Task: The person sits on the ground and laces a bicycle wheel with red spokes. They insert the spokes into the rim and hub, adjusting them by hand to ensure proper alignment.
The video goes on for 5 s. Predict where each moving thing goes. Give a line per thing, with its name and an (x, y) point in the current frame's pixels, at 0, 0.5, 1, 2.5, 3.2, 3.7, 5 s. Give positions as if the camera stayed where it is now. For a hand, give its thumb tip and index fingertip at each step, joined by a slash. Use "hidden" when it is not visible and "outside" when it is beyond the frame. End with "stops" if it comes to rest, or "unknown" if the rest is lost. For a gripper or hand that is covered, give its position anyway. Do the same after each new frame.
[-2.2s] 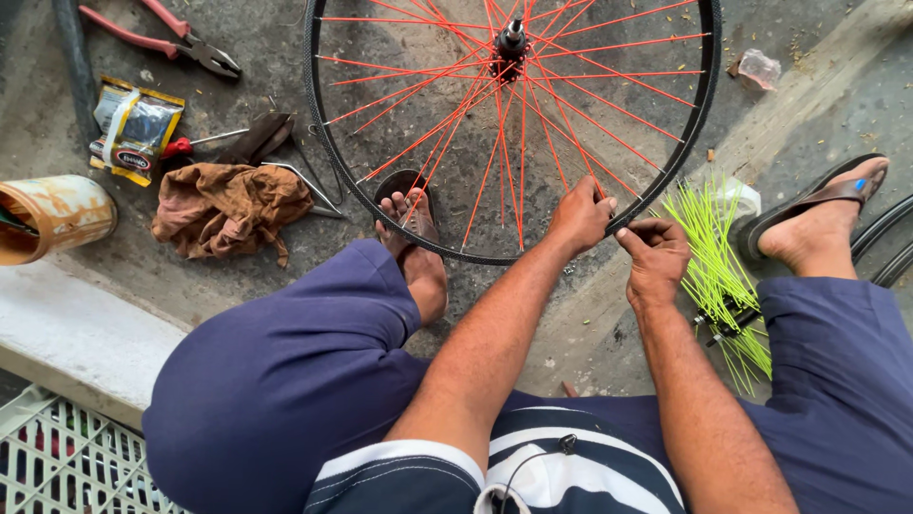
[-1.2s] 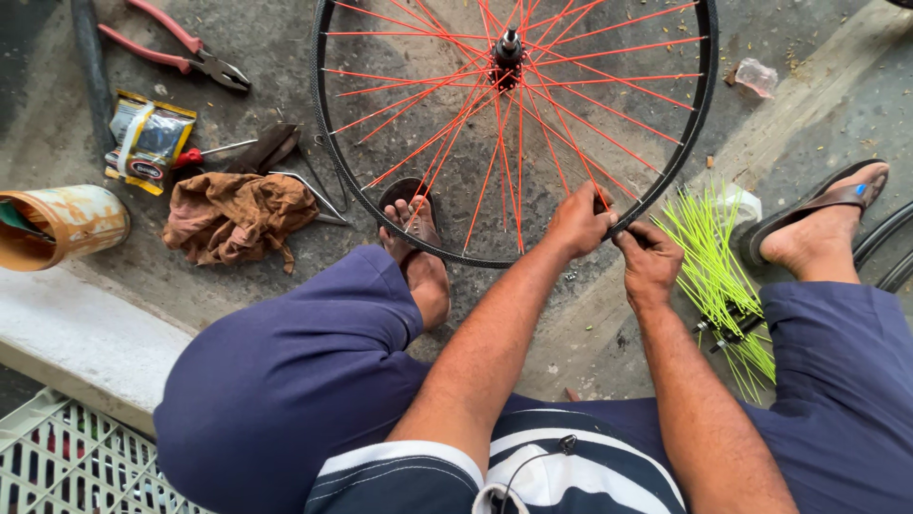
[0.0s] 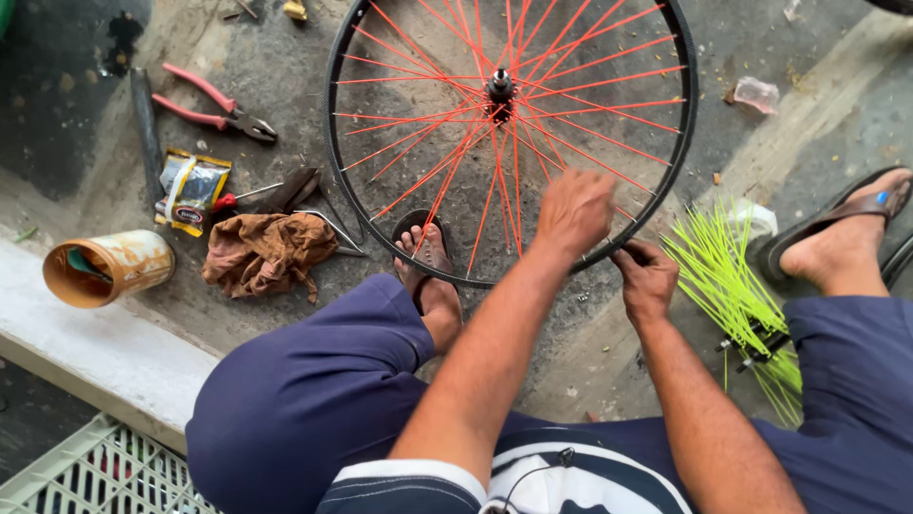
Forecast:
black bicycle wheel with red spokes: (504, 97) (514, 87) (513, 88) (507, 120) (499, 128) (495, 127) (484, 154)
left hand: (614, 203)/(605, 197) (604, 235)/(609, 228) (613, 232)/(615, 231) (609, 250)/(611, 242) (611, 245)/(611, 241) outside outside
right hand: (616, 251)/(620, 241) (619, 248)/(622, 240) (615, 250)/(625, 238) (612, 251)/(628, 240) (603, 252)/(623, 243) (590, 252)/(611, 242) (576, 274)/(591, 269)

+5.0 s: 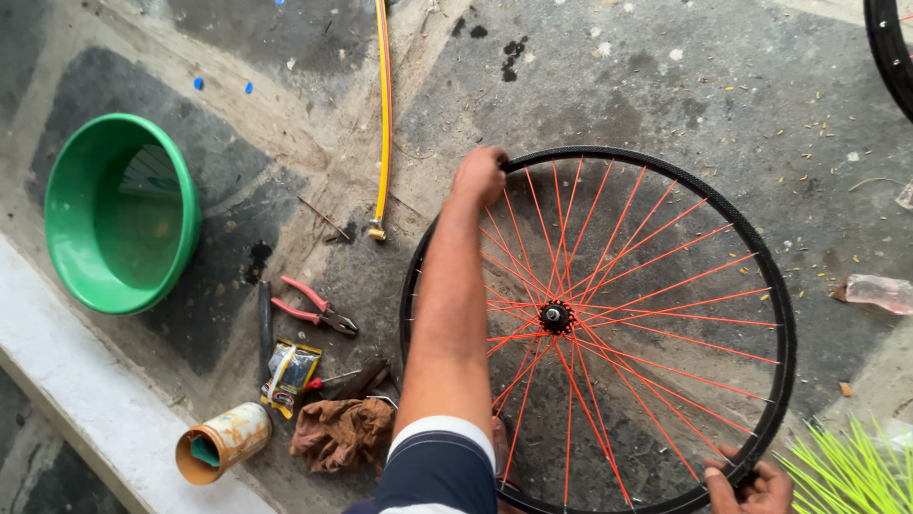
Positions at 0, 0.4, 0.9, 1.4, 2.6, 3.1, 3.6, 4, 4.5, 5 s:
black bicycle wheel with red spokes: (579, 326) (578, 329) (575, 330) (578, 326) (571, 314) (575, 316) (582, 320) (588, 325) (575, 324) (547, 319)
left hand: (496, 172)/(507, 161) (506, 165)/(522, 156) (541, 159)/(549, 153) (541, 153)/(554, 150) (667, 136)/(675, 129) (704, 431)/(706, 430) (700, 454)/(698, 445) (705, 468)/(704, 461) (698, 406)/(699, 398) (562, 364)/(539, 353)
right hand: (716, 467)/(739, 460) (714, 472)/(741, 464) (710, 473)/(742, 465) (712, 473)/(741, 466) (739, 460)/(730, 451) (708, 464)/(717, 446) (727, 502)/(735, 479) (662, 477)/(659, 463) (628, 504)/(623, 495) (620, 495)/(619, 489)

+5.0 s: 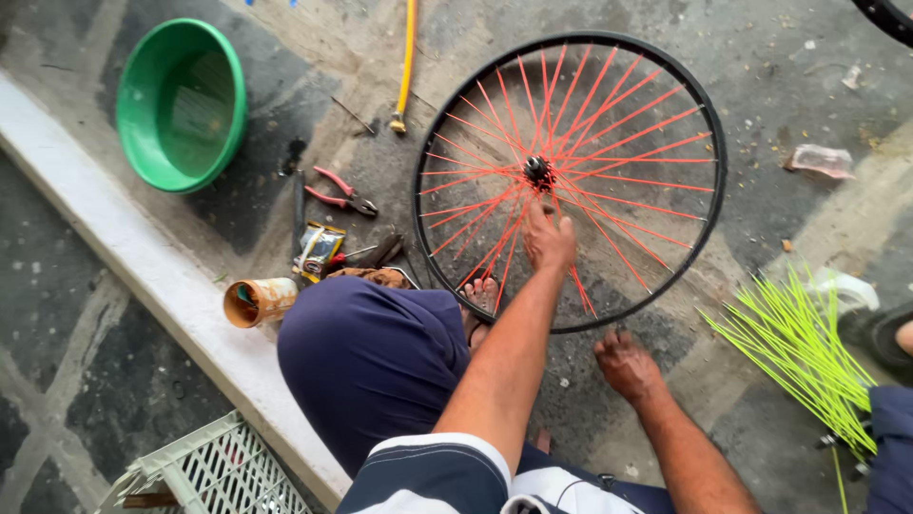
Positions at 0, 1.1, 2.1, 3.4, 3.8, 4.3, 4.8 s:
black bicycle wheel with red spokes: (555, 180) (578, 178) (579, 173) (574, 180) stops
left hand: (565, 220)/(546, 210) (641, 287)/(625, 278) (664, 290)/(651, 285) (658, 315)/(653, 308) (660, 307)/(653, 303) stops
right hand: (606, 358)/(605, 353) (670, 327)/(670, 323) (673, 315)/(675, 311) (665, 325)/(667, 312) (671, 324)/(667, 312) (677, 318)/(683, 311) (679, 316)/(684, 309)

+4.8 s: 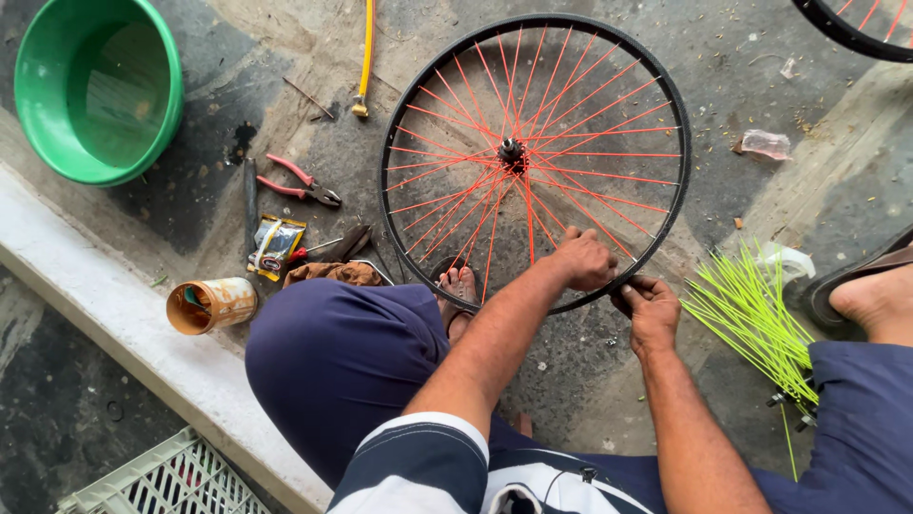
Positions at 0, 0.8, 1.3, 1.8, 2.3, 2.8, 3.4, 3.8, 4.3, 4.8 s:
black bicycle wheel with red spokes: (524, 160) (529, 155) (532, 158) (531, 148) (533, 145) stops
left hand: (613, 277)/(608, 273) (540, 239)/(530, 236) (581, 279)/(572, 274) (615, 256)/(604, 247) (614, 254)/(604, 249) (615, 256)/(605, 248) (619, 259)/(602, 245) (623, 259)/(609, 240) (615, 250)/(612, 240) (621, 265)/(620, 260)
right hand: (626, 286)/(631, 280) (626, 278)/(630, 271) (644, 278)/(649, 271) (627, 287)/(631, 277) (620, 280)/(634, 276) (621, 278)/(638, 275) (626, 275)/(629, 269) (624, 275)/(628, 268) stops

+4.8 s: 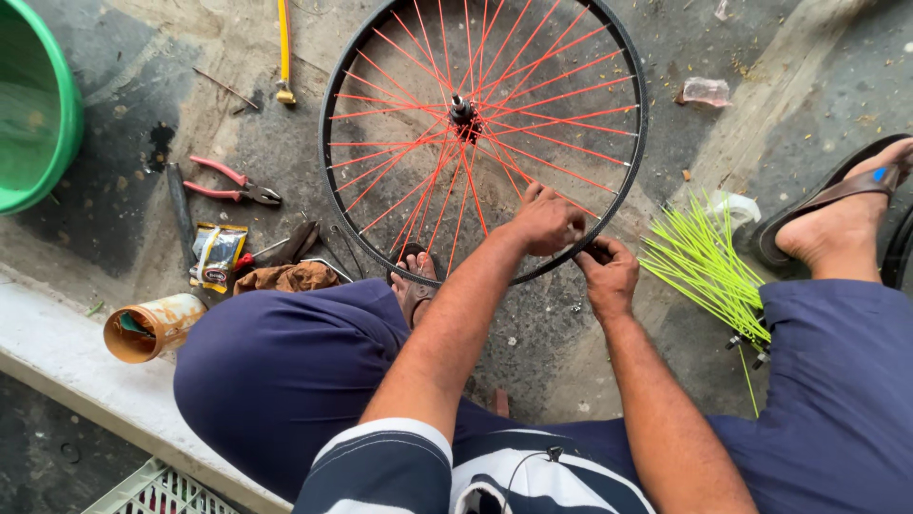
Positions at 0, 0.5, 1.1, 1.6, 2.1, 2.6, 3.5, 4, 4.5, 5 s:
black bicycle wheel with red spokes: (475, 123) (473, 122) (471, 129) (474, 124) (474, 132) (472, 136) (478, 120) (469, 117) (458, 112) (457, 113)
left hand: (578, 239)/(577, 234) (580, 234)/(573, 229) (577, 240)/(577, 232) (581, 227)/(580, 225) (492, 180)/(482, 179) (493, 186)/(493, 188) (541, 242)/(519, 220) (565, 220)/(554, 218) (570, 207)/(556, 203) (568, 205)/(558, 203)
right hand: (577, 251)/(585, 239) (578, 249)/(587, 238) (579, 248)/(587, 237) (591, 237)/(595, 228) (573, 243)/(607, 217) (574, 246)/(608, 217) (591, 243)/(605, 216) (579, 296)/(581, 295) (597, 244)/(599, 236) (583, 230)/(602, 222)

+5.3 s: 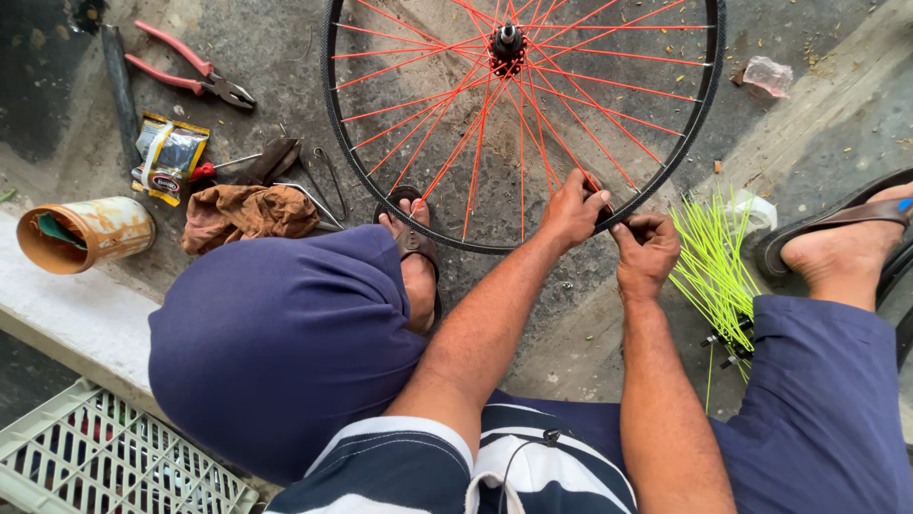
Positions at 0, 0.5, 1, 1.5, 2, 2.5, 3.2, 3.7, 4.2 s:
black bicycle wheel with red spokes: (515, 54) (527, 54) (530, 72) (537, 69) (535, 67) (529, 71) (532, 64) (528, 61) (522, 71)
left hand: (605, 195)/(592, 188) (615, 189)/(599, 185) (619, 224)/(610, 218) (621, 220)/(612, 217) (623, 218)/(614, 216) (621, 217)/(616, 214) (624, 211)/(620, 210) (622, 202)/(625, 196) (569, 188)/(555, 185)
right hand: (613, 224)/(635, 222) (621, 224)/(628, 216) (621, 236)/(624, 227) (618, 238)/(628, 228) (566, 293)/(572, 283) (558, 297)/(556, 295) (578, 286)/(577, 280) (562, 286)/(558, 279) (547, 291)/(544, 291)

